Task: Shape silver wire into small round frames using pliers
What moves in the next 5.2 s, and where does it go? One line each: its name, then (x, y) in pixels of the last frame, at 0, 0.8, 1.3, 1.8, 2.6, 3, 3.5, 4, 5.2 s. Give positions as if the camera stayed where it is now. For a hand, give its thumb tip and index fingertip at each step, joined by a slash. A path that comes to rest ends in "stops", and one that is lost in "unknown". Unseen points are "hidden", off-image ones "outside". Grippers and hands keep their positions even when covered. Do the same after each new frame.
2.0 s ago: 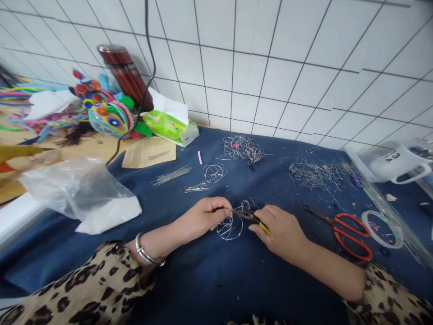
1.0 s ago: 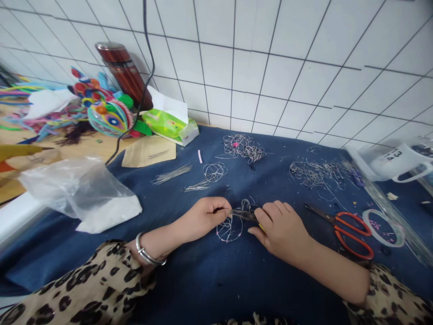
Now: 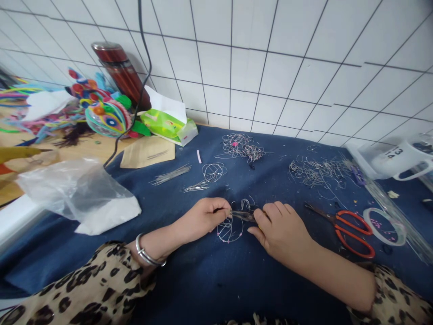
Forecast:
right hand: (253, 229)/(256, 214) (254, 228)/(256, 216) (255, 229)/(257, 222) (255, 228)/(258, 218) (255, 225)/(259, 216) (256, 225)/(259, 216) (256, 226)/(259, 220) (256, 226)/(258, 216) (254, 228)/(256, 215)

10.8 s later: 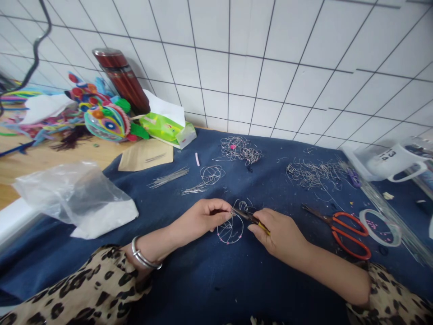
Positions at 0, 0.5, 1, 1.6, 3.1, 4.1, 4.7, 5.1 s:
left hand: (232, 215)/(233, 218) (232, 215)/(231, 218) (232, 212)/(234, 214) (232, 211)/(229, 215) (229, 211)/(233, 216) (226, 211)/(228, 220) stops
right hand: (251, 226)/(254, 225) (250, 228)/(254, 227) (252, 224)/(253, 225) (249, 223)/(251, 222) (251, 227)/(253, 221) (252, 229)/(252, 218) (252, 229)/(253, 214) (252, 229)/(253, 215)

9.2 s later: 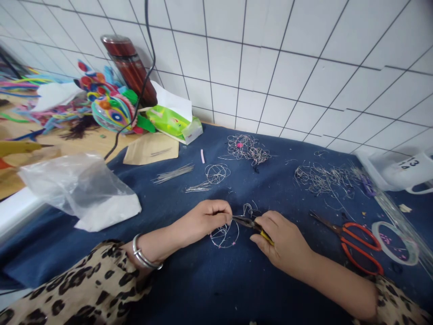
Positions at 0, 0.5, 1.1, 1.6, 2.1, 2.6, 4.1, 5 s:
round silver wire frame with pink beads: (225, 232) (224, 234) (222, 234) (223, 232) (230, 228) (232, 227) (229, 227) (227, 227)
left hand: (229, 217)/(230, 225) (228, 219)/(230, 227) (227, 218)/(228, 225) (229, 215)/(230, 222) (235, 213)/(236, 219) (235, 215)/(237, 219) (234, 216)/(237, 221) (233, 218)/(232, 227)

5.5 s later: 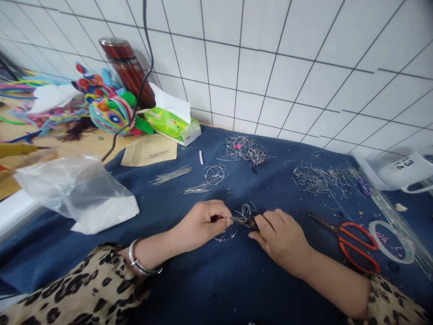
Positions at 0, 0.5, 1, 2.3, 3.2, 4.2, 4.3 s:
right hand: (254, 235)/(256, 220) (253, 236)/(255, 222) (252, 236)/(258, 231) (255, 233)/(257, 224) (254, 234)/(258, 229) (252, 239)/(257, 226) (253, 239)/(256, 224)

